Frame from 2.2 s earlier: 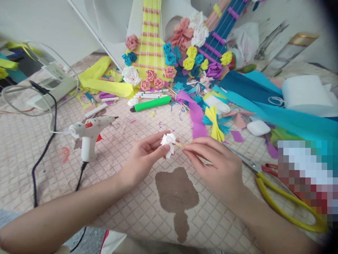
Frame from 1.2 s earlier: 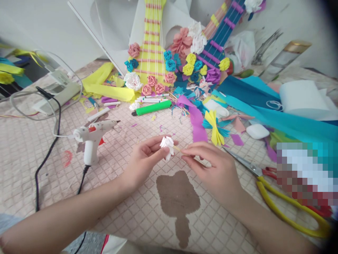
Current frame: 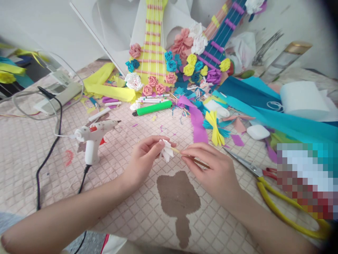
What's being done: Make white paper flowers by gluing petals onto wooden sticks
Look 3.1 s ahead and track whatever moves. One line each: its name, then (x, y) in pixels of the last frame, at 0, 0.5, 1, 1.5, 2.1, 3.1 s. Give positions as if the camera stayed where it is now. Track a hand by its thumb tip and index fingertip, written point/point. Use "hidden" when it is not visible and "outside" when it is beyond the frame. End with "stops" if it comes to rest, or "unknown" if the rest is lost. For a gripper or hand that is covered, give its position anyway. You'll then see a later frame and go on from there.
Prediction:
white paper flower: (166, 150) (166, 144) (170, 144) hidden hidden hidden
thin wooden stick: (191, 158) (191, 154) (194, 156) (209, 223) stops
left hand: (166, 141)/(170, 141) (166, 142)/(170, 135) (171, 145)/(169, 130) (172, 163)/(192, 156) (176, 168)/(192, 163) (184, 193)/(199, 194)
right hand: (188, 155)/(182, 156) (190, 152)/(184, 153) (190, 150)/(187, 148) (205, 131)/(201, 133) (175, 148)/(175, 150) unknown

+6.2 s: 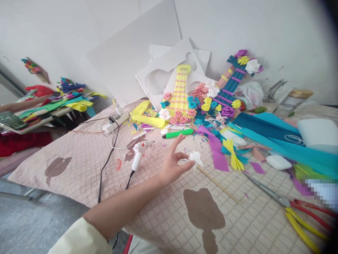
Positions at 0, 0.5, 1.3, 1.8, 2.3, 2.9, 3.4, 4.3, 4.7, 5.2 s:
white paper flower: (196, 159) (199, 166) (184, 172) (190, 178) (200, 187) (197, 165) (200, 164) (200, 174) stops
left hand: (194, 163)/(182, 134) (198, 171)/(183, 131) (185, 172)/(195, 139) (189, 180)/(198, 141) (197, 190)/(199, 142) (197, 168)/(195, 142) (200, 168)/(196, 150) (202, 170)/(199, 157) (202, 172)/(200, 159) (203, 174)/(202, 159)

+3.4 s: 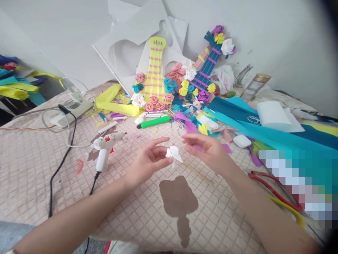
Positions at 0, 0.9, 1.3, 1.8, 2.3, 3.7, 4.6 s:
white paper flower: (174, 155) (174, 165) (173, 163) (173, 165) (171, 158) (169, 153) (170, 157)
thin wooden stick: (199, 173) (199, 173) (199, 173) (199, 173) (199, 173) (199, 173) (188, 157)
left hand: (173, 160)/(170, 140) (176, 161)/(174, 147) (176, 163)/(174, 149) (176, 166)/(175, 149) (173, 159)/(171, 145) (170, 157)/(167, 141) (175, 165)/(172, 152)
right hand: (184, 148)/(182, 142) (174, 156)/(173, 163) (174, 155)/(176, 162) (172, 158)/(173, 163) (197, 129)/(186, 135) (188, 142)/(184, 140) (178, 159)/(172, 157)

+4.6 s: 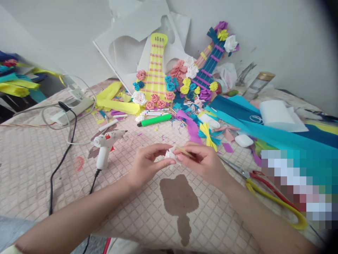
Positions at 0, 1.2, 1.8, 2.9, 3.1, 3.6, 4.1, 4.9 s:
white paper flower: (171, 155) (172, 153) (173, 154) (173, 163) (173, 163) (172, 164) (172, 164) (173, 160)
left hand: (176, 163)/(173, 150) (174, 159)/(173, 147) (175, 157)/(174, 149) (172, 155)/(174, 157) stops
right hand: (179, 157)/(173, 156) (180, 152)/(179, 156) (180, 151)/(185, 163) (175, 156)/(180, 165) (175, 156)/(179, 165) (175, 156)/(181, 164) (176, 155)/(182, 166) (177, 153)/(181, 161)

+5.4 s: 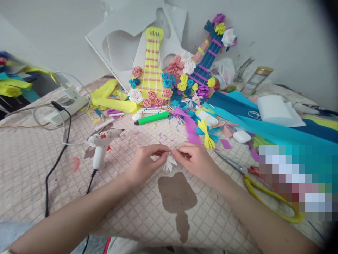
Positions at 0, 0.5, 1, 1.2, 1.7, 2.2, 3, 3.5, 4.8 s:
white paper flower: (170, 162) (170, 162) (171, 162) (170, 161) (170, 161) (170, 161) (172, 153) (173, 154) (169, 153)
white hot glue gun: (103, 141) (103, 141) (103, 141) (103, 141) (103, 141) (103, 141) (103, 141) (103, 141) (152, 189)
left hand: (166, 154)/(171, 154) (167, 155)/(172, 155) (167, 155)/(171, 154) (167, 156)/(171, 156) (167, 154)/(170, 153) (167, 154)/(170, 154) (155, 153)/(165, 152) (89, 156)/(76, 145) (143, 188)/(150, 185)
right hand: (174, 152)/(183, 163) (173, 155)/(173, 159) (172, 156)/(173, 161) (172, 155)/(173, 159) (172, 154)/(169, 154) (173, 154)/(170, 157) (177, 148)/(176, 152) (177, 148)/(174, 152) (174, 152)/(171, 154)

